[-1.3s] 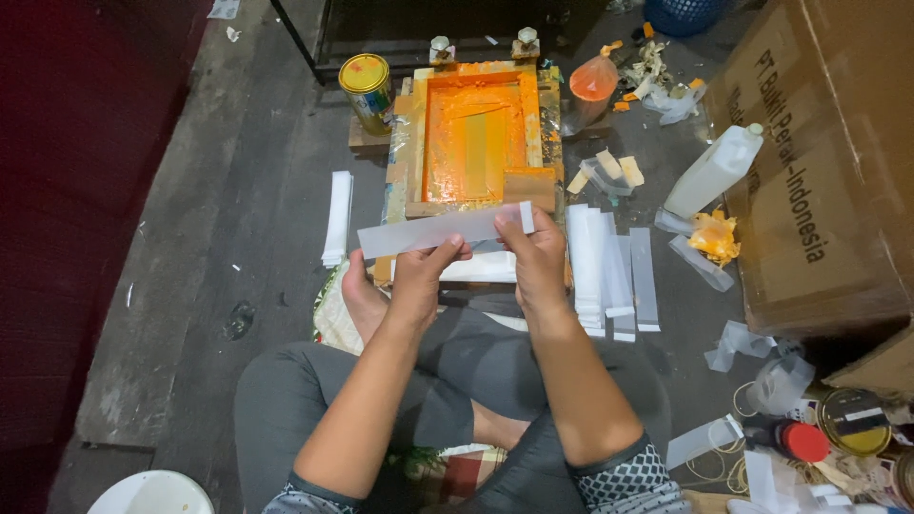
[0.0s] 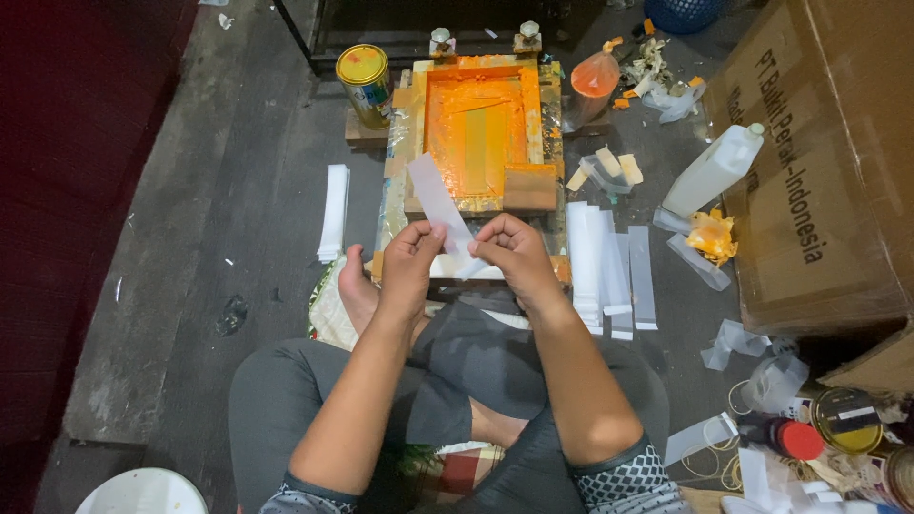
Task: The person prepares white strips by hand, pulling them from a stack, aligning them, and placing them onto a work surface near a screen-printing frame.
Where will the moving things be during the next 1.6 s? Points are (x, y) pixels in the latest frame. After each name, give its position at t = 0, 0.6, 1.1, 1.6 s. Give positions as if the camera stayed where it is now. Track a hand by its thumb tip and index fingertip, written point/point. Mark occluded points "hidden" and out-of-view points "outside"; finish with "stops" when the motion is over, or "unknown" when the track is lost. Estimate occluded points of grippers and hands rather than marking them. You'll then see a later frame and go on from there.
translucent white plastic strip: (446, 216) (481, 215) (491, 225) (490, 224)
left hand: (441, 227)/(444, 227) (489, 273)/(489, 273) (491, 278)/(492, 284) (486, 284)/(486, 289)
right hand: (468, 246)/(476, 238) (492, 220)/(493, 215) (495, 216)/(499, 211) (498, 213)/(501, 209)

